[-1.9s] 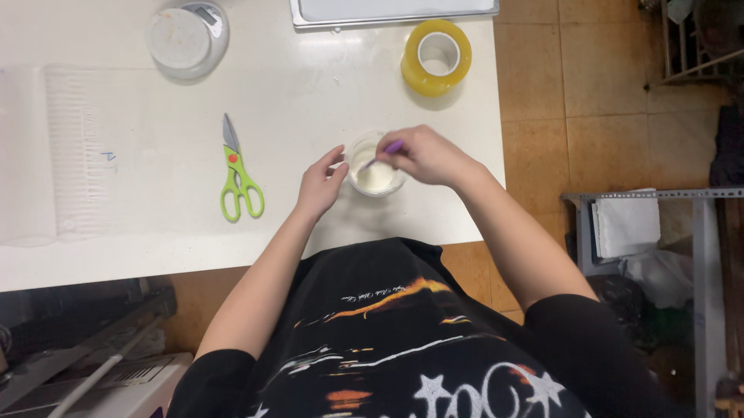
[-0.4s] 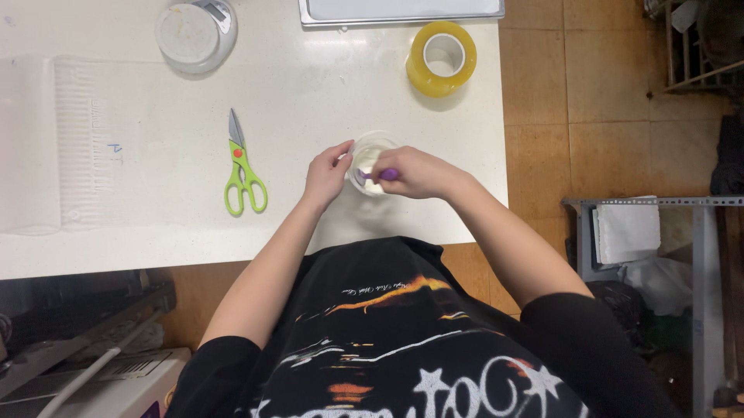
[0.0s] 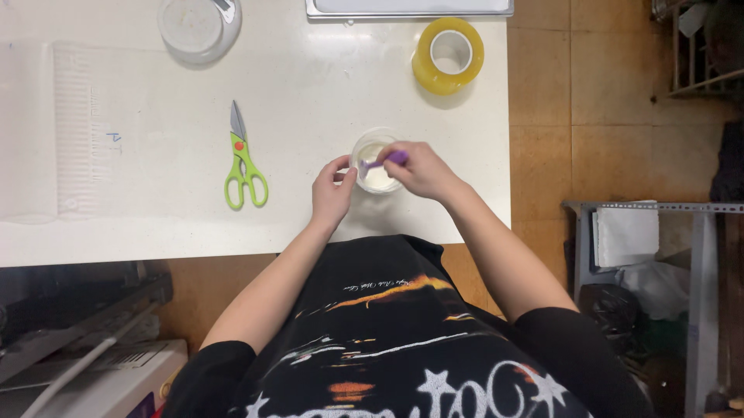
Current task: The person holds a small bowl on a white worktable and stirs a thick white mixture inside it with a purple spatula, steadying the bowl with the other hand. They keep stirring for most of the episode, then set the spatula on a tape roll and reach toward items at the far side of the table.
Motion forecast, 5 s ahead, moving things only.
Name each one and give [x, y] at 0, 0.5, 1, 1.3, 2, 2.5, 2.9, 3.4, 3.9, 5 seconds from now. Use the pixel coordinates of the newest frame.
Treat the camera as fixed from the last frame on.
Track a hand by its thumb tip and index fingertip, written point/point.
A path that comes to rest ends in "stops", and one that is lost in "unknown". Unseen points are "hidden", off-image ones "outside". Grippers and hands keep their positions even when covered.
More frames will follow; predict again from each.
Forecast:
purple spatula: [385, 161] [401, 172] [391, 178] [401, 166] [392, 157] [405, 149] [394, 173] [390, 166] [399, 153] [403, 152]
right hand: [388, 166]/[381, 160] [397, 179]/[391, 173] [397, 182]/[392, 178] [397, 173]/[391, 169] [396, 169]/[390, 165] [406, 163]/[400, 158] [404, 173]/[397, 168] [401, 169]/[393, 163] [403, 162]/[396, 158] [400, 162]/[396, 157]

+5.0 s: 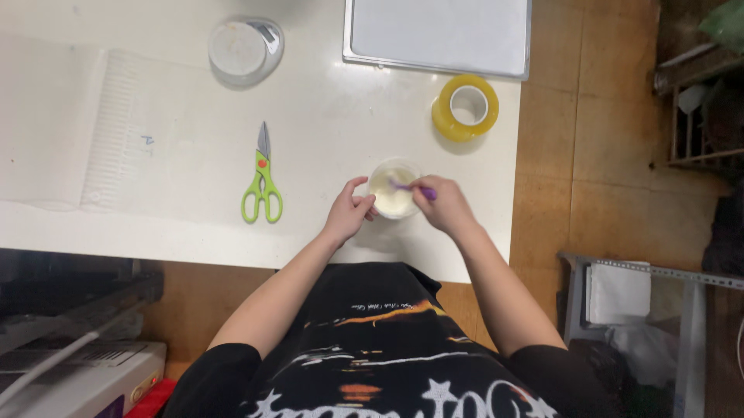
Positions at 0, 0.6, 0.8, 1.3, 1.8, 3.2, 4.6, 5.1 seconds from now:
purple spatula: [413, 188] [416, 196] [417, 196] [409, 200] [409, 205] [413, 202] [422, 199] [423, 184]
right hand: [409, 197]/[406, 191] [410, 198]/[407, 194] [411, 194]/[408, 190] [407, 196]/[404, 192] [408, 199]/[406, 196] [408, 200]/[407, 199] [421, 199]/[420, 195] [420, 181]/[420, 182]

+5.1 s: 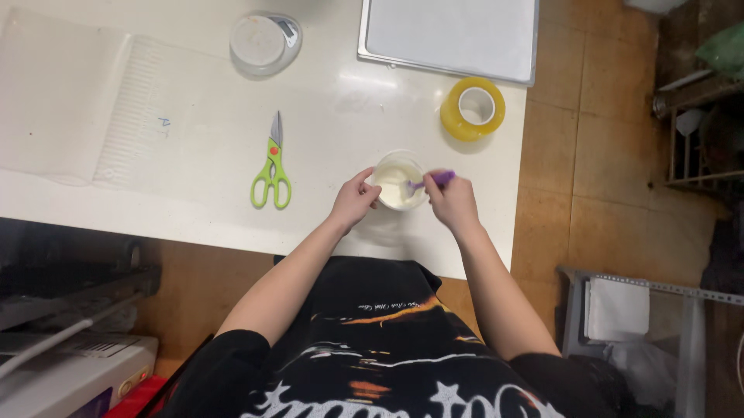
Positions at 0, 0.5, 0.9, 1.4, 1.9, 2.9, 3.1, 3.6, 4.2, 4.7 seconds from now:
purple spatula: [429, 181] [398, 180] [419, 158] [402, 176] [425, 168] [411, 170] [420, 179] [421, 184] [412, 177] [414, 176]
right hand: [426, 177]/[425, 179] [394, 187]/[390, 184] [413, 152]/[412, 157] [398, 185]/[395, 183] [422, 161]/[420, 165] [408, 176]/[407, 175] [419, 183]/[418, 183] [423, 188]/[423, 185] [415, 181]/[418, 171] [420, 180]/[422, 171]

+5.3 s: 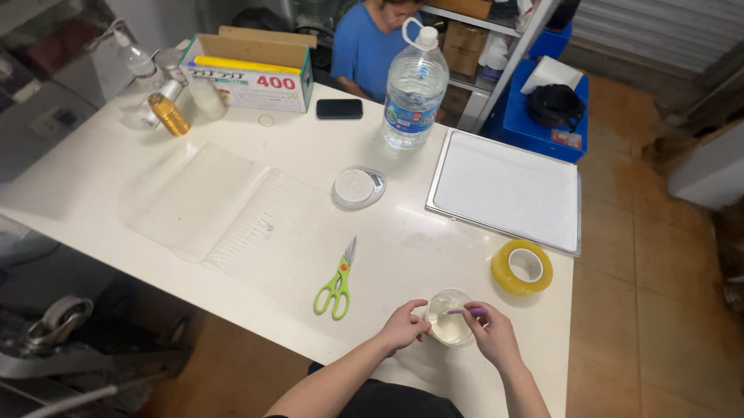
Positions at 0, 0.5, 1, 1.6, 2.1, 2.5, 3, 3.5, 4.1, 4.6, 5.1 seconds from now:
purple spatula: [464, 311] [470, 313] [477, 310] [463, 314] [453, 293] [462, 322] [478, 300] [474, 338] [464, 334] [455, 340] [459, 338]
small clear plastic bowl of white mixture: [451, 317] [457, 321] [449, 321] [441, 319] [443, 319] [444, 320] [448, 320] [451, 331] stops
left hand: [430, 323]/[428, 302] [438, 327]/[433, 309] [429, 331]/[426, 301] [416, 318]/[420, 296] [421, 316]/[425, 293] [421, 313]/[428, 293] [421, 314]/[430, 294] [426, 323]/[430, 305] [424, 339]/[430, 309] stops
right hand: [465, 314]/[467, 308] [471, 311]/[474, 309] [476, 302]/[476, 307] [459, 314]/[458, 315] [450, 289]/[449, 293] [460, 327]/[459, 325] [472, 296]/[475, 298] [473, 328]/[471, 336] [459, 331]/[459, 334] stops

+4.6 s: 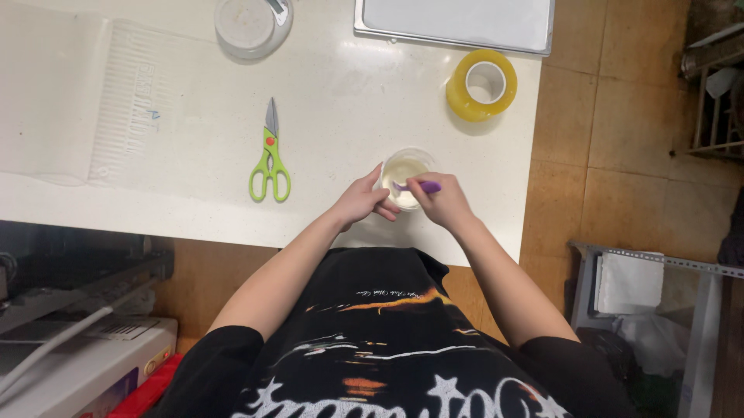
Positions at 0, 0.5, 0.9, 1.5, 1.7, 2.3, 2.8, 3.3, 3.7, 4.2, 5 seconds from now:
purple spatula: [416, 187] [420, 184] [428, 172] [435, 188] [440, 191] [423, 183] [434, 186] [429, 169] [418, 176] [413, 191] [427, 193]
right hand: [411, 180]/[411, 181] [415, 177]/[416, 180] [420, 167]/[419, 173] [431, 183]/[429, 187] [440, 186]/[436, 188] [422, 180]/[421, 179] [434, 189]/[436, 187] [425, 168]/[425, 165] [413, 184]/[415, 181] [413, 192]/[412, 189] [420, 199]/[420, 192]

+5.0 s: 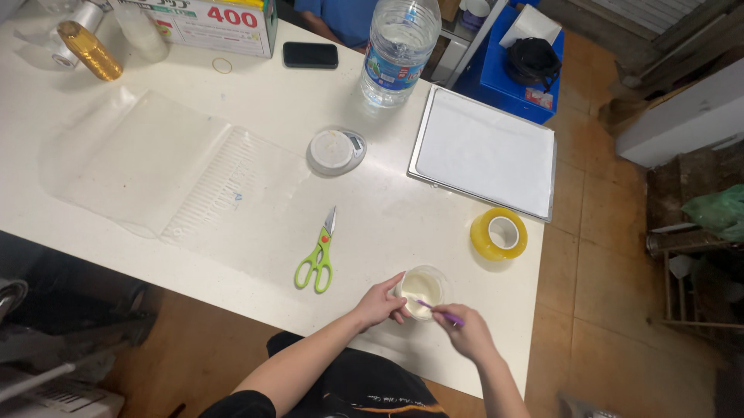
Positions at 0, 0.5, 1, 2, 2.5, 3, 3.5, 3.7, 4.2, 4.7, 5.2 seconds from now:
purple spatula: [439, 311] [439, 294] [428, 302] [426, 293] [437, 298] [446, 306] [445, 306] [443, 305] [431, 281] [423, 307] [420, 307]
small clear plastic bowl of white mixture: [423, 293] [421, 290] [418, 288] [408, 287] [412, 289] stops
left hand: [404, 300]/[403, 272] [402, 295]/[402, 268] [399, 294]/[397, 267] [384, 294]/[383, 267] [389, 295]/[388, 267] [362, 308]/[387, 285] outside [359, 406]/[393, 407] [388, 294]/[387, 274] [389, 288]/[392, 269] [390, 289]/[393, 270]
right hand: [433, 315]/[433, 309] [435, 297]/[434, 293] [425, 299]/[425, 297] [417, 296]/[418, 295] [430, 300]/[428, 298] [446, 303]/[443, 303] [444, 305]/[441, 305] [444, 303]/[441, 302] [425, 280]/[424, 281] [419, 305]/[420, 302] [421, 305]/[421, 302]

